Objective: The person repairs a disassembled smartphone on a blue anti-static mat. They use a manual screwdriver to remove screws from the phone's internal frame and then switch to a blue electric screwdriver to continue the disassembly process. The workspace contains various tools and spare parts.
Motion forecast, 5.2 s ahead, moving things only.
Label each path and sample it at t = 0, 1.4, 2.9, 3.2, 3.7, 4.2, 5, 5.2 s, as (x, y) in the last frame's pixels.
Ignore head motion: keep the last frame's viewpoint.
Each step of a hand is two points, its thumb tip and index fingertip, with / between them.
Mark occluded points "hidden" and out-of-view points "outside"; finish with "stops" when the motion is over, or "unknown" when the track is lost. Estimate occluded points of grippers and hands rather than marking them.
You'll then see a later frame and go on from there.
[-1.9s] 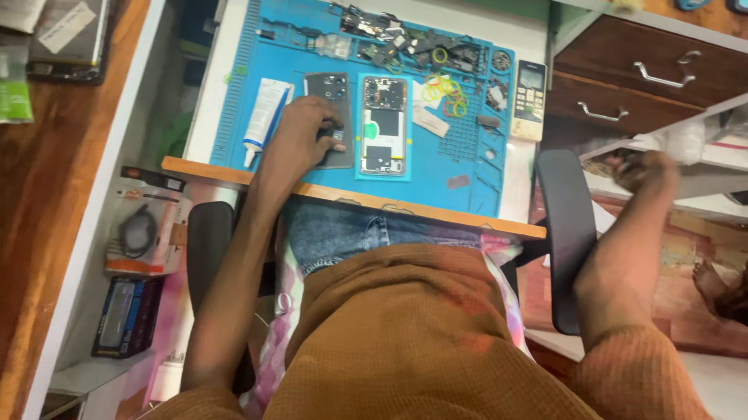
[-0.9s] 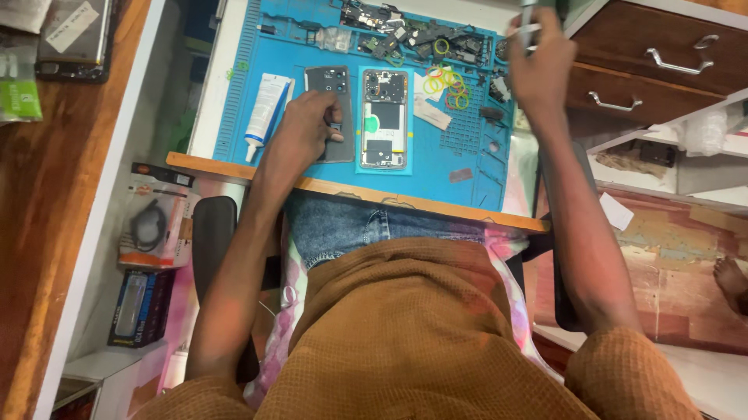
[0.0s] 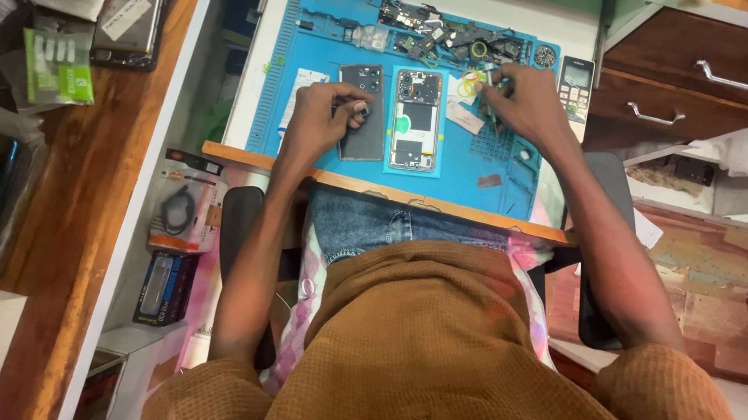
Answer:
opened smartphone on a light-blue pad: (416, 120) (416, 120) (413, 133) (392, 113) (352, 100) (350, 99) (318, 86) (323, 85)
blue electric screwdriver: hidden hidden hidden hidden hidden (571, 108) (396, 213) (397, 210)
gray manual screwdriver: (490, 99) hidden hidden (430, 142) stops
small metal phone part: (360, 108) (314, 114) (273, 128) (273, 128) (273, 128) (273, 128) hidden hidden
left hand: (360, 103)/(370, 94) (314, 101)/(315, 94) (396, 164)/(376, 108) (373, 132)/(367, 99) (326, 121)/(351, 69) (290, 80)/(339, 63) (319, 103)/(310, 56) (335, 115)/(316, 59)
right hand: (480, 87)/(491, 94) (417, 114)/(432, 83) (401, 156)/(403, 79) (445, 118)/(443, 60) unknown

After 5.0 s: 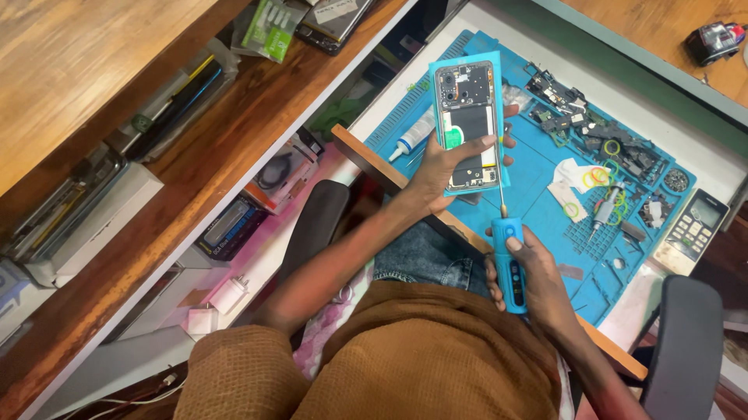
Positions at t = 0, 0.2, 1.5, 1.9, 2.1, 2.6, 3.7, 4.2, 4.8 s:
opened smartphone on a light-blue pad: (469, 126) (473, 127) (466, 136) (457, 136) (455, 135) (449, 128) (450, 118) stops
blue electric screwdriver: (510, 261) (512, 259) (525, 249) (522, 249) (522, 248) (523, 248) (532, 252) stops
left hand: (492, 142)/(499, 103) (501, 157)/(503, 107) (502, 161)/(495, 108) (497, 159)/(480, 102) (497, 161)/(477, 100) (499, 157)/(481, 94) (493, 140)/(487, 101) stops
right hand: (512, 239)/(487, 233) (511, 237)/(489, 229) (521, 228)/(507, 227) (517, 228)/(503, 225) (516, 229)/(503, 225) (517, 230)/(508, 227) (520, 241)/(514, 218) (528, 239)/(518, 218) (522, 240)/(513, 219)

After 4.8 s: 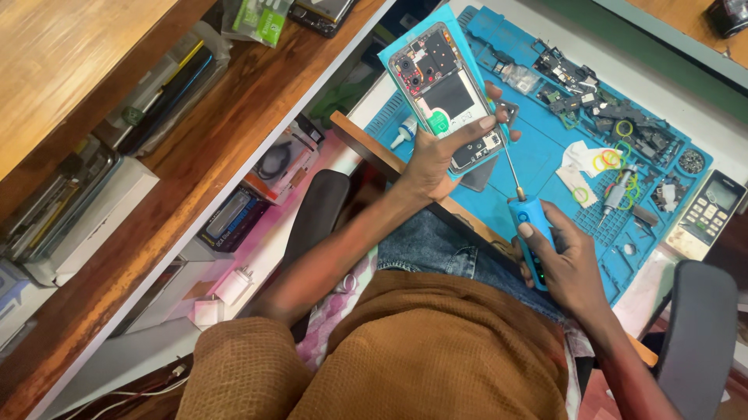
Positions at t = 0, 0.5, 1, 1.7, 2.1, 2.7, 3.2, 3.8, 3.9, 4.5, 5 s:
opened smartphone on a light-blue pad: (445, 98) (443, 98) (441, 98) (442, 98) (441, 98) (448, 100) (445, 96) (446, 91) (445, 89) (501, 153) (473, 128)
blue electric screwdriver: (534, 239) (535, 239) (533, 239) (534, 238) (535, 237) (537, 235) (539, 238) (539, 239) (546, 238) (556, 227) (523, 245)
left hand: (489, 122)/(487, 86) (486, 123)/(484, 88) (486, 123)/(486, 89) (486, 122)/(487, 86) (484, 122)/(489, 87) (489, 124)/(492, 88) (484, 121)/(489, 85) (474, 110)/(488, 71) (458, 86)/(491, 74) (488, 135)/(536, 137) (453, 107)/(515, 105)
right hand: (521, 226)/(513, 205) (523, 226)/(515, 217) (522, 227)/(514, 212) (520, 224)/(514, 201) (521, 225)/(513, 203) (521, 224)/(515, 200) (523, 226)/(517, 211) (526, 227)/(523, 203) (535, 226)/(535, 205) (524, 212)/(552, 196) (518, 227)/(510, 213)

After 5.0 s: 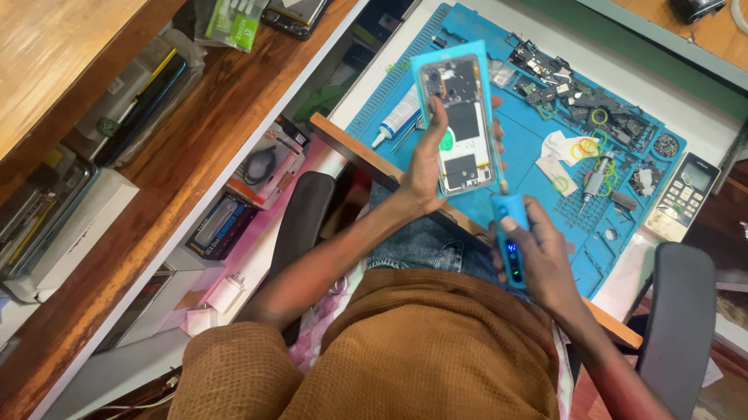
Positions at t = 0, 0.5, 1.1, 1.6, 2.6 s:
opened smartphone on a light-blue pad: (457, 124) (443, 109) (448, 115) (445, 117) (431, 115)
blue electric screwdriver: (512, 238) (504, 243) (518, 234) stops
left hand: (436, 103)/(498, 99) (474, 115)/(479, 77) (495, 153)/(488, 87) (492, 155)/(484, 89) (482, 141)/(463, 77)
right hand: (505, 220)/(498, 206) (489, 228)/(486, 203) (499, 224)/(497, 200) stops

